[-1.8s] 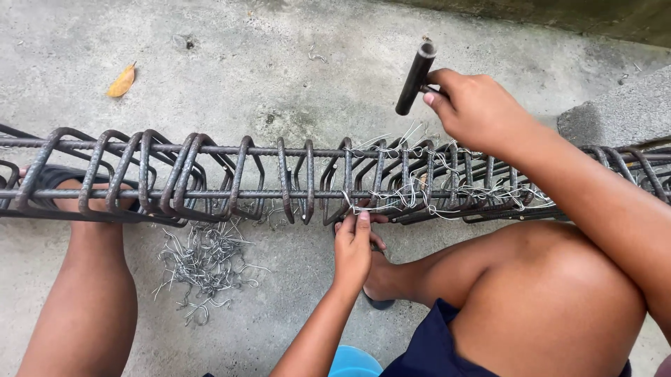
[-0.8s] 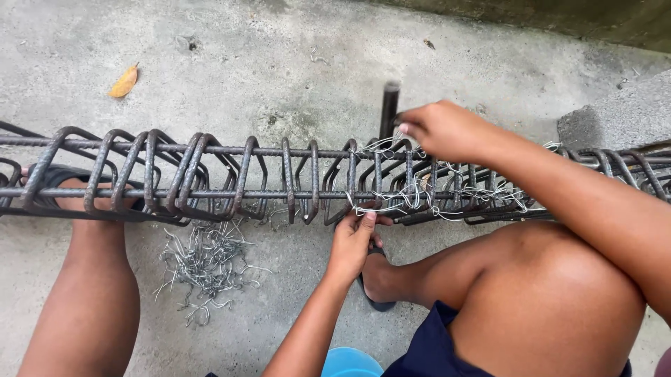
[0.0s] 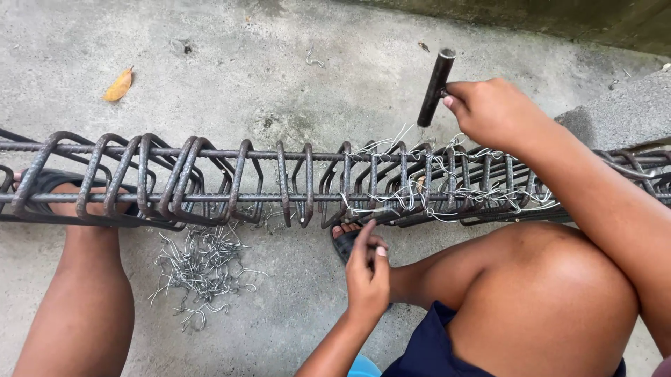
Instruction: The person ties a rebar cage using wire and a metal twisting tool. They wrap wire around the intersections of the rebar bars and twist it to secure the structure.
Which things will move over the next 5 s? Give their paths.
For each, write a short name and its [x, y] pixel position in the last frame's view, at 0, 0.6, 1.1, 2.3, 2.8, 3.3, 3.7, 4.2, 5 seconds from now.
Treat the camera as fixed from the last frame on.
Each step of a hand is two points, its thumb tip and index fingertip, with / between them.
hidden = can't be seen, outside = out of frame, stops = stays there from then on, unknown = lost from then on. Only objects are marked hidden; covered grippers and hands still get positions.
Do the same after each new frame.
T-handled metal twisting tool: [437, 90] [407, 115] [442, 96] [413, 124] [401, 131] [404, 126] [407, 123] [402, 112] [440, 97]
left hand: [381, 251]/[371, 220] [398, 253]/[385, 214] [421, 257]/[405, 210] [423, 258]/[412, 209] [421, 256]/[415, 208] [421, 258]/[407, 209] [375, 253]/[385, 237] [388, 184]/[384, 155] [398, 172]/[377, 140]
right hand: [451, 97]/[450, 105] [425, 120]/[423, 124] [461, 104]/[462, 106] [432, 132]/[435, 134] [417, 139]/[424, 143] [421, 132]/[429, 134] [438, 129]/[449, 137] [429, 120]/[438, 119] [445, 111]/[455, 113]

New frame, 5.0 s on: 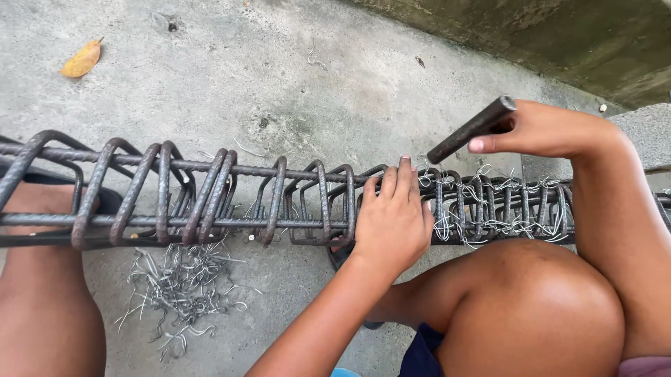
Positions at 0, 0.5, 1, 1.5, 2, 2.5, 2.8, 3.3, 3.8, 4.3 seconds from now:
T-handled metal twisting tool: [472, 130] [459, 141] [443, 142] [422, 129] [467, 131] [460, 142] [454, 141] [456, 143] [447, 139] [429, 136]
left hand: [429, 204]/[407, 167] [419, 209]/[409, 174] [414, 206]/[405, 172] [413, 204]/[405, 172] [413, 205]/[414, 172] [411, 200]/[403, 168] [409, 200]/[402, 167] [408, 200]/[402, 167] [410, 199]/[402, 170] [419, 205]/[423, 176]
right hand: [478, 146]/[482, 146] [450, 151]/[470, 167] [431, 167]/[444, 165] [414, 154]/[438, 158] [451, 148]/[452, 153] [446, 156]/[450, 167] [445, 156]/[448, 166] [445, 156]/[454, 170] [428, 153]/[468, 166] [411, 154]/[435, 166]

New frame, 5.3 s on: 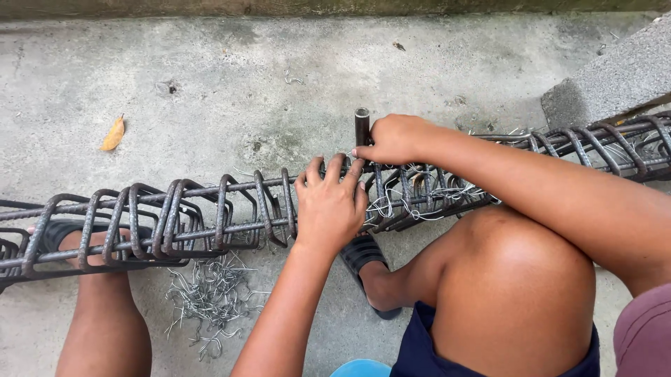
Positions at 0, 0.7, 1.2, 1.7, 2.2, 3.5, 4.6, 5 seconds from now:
T-handled metal twisting tool: [363, 130] [355, 143] [346, 221] [339, 220] [321, 200] [360, 223] [359, 221] [381, 153]
left hand: [358, 184]/[360, 160] [354, 279]/[346, 242] [366, 280]/[352, 238] [362, 281]/[353, 244] [351, 277]/[325, 237] [365, 282]/[353, 238] [363, 280]/[357, 239] [362, 277]/[350, 239]
right hand: [352, 151]/[387, 156] [363, 159]/[376, 159] [359, 231]/[365, 217] [356, 230]/[370, 212] [332, 219]/[337, 208] [369, 233]/[386, 216] [374, 223]/[384, 216] [385, 170]/[417, 168]

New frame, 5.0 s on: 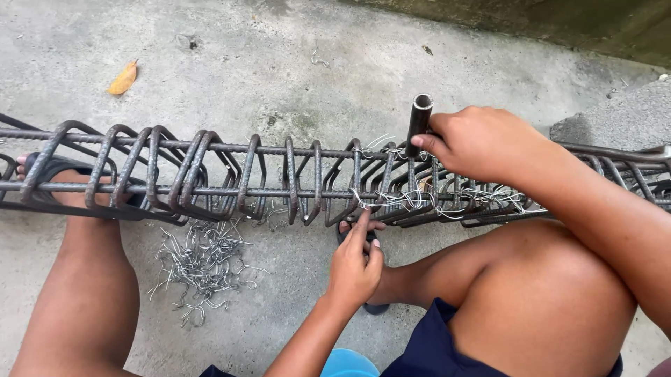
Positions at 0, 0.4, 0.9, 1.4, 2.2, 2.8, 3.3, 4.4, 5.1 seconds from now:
T-handled metal twisting tool: [418, 126] [400, 140] [402, 144] [393, 187] [394, 174] [377, 156] [399, 124] [383, 111] [382, 132]
left hand: [374, 247]/[367, 209] [386, 248]/[379, 208] [385, 248]/[382, 207] [385, 247]/[383, 207] [389, 251]/[380, 209] [388, 249]/[379, 205] [393, 243]/[374, 197] [387, 282]/[388, 271] [315, 282]/[309, 280]
right hand: [421, 141]/[449, 147] [401, 155]/[423, 160] [406, 160]/[439, 166] [399, 197]/[412, 183] [400, 180]/[418, 173] [387, 171]/[406, 169] [400, 141]/[430, 151] [400, 124]/[403, 121] [403, 137]/[410, 132]

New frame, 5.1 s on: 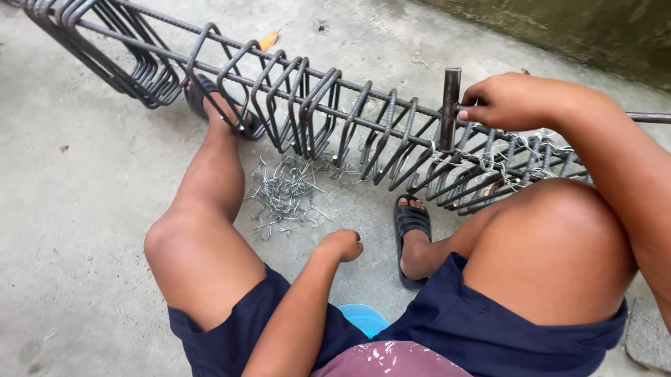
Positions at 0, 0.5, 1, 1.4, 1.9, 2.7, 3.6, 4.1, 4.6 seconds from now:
T-handled metal twisting tool: [451, 110] [431, 131] [421, 125] [399, 108] [380, 101] [387, 102] [438, 110] [452, 101] [464, 103]
left hand: [356, 245]/[351, 244] [327, 210]/[326, 203] [306, 184]/[306, 181] [290, 172]/[289, 171] [280, 170]/[282, 170] [300, 196]/[293, 186] [323, 227]/[317, 218] [291, 182]/[295, 174] [277, 232]/[264, 225]
right hand: [468, 114]/[475, 115] [456, 137]/[454, 134] [447, 133]/[441, 128] [425, 120]/[420, 115] [403, 114]/[405, 112] [412, 115]/[410, 114] [463, 122]/[449, 115] [475, 118]/[464, 113] [490, 119]/[483, 118]

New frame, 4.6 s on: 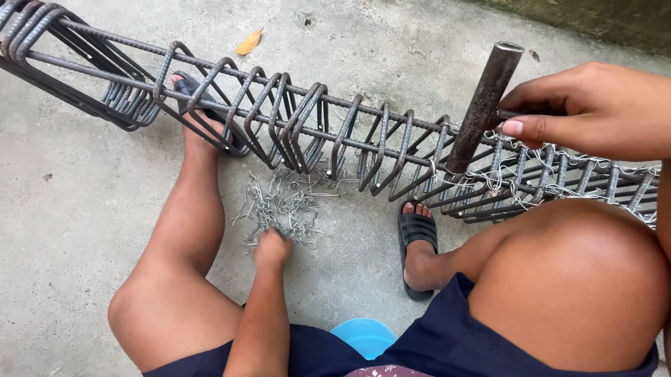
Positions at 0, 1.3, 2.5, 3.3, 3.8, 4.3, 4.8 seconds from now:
T-handled metal twisting tool: [484, 110] [502, 129] [528, 142] [458, 152] [485, 121] [484, 118] [494, 112]
short piece of tie wire: hidden hidden [303, 218] [377, 225] [393, 211] [406, 172] [411, 164]
left hand: [286, 240]/[272, 234] [274, 213]/[273, 211] [321, 236]/[315, 235] [349, 185]/[346, 211] [356, 170]/[357, 199] [381, 151]/[386, 179] [384, 130]/[398, 151]
right hand: [518, 129]/[508, 125] [527, 149]/[530, 159] [543, 170]/[531, 164] [465, 171]/[487, 189] [495, 123]/[515, 168] [495, 118]/[516, 168] [476, 156]/[468, 159]

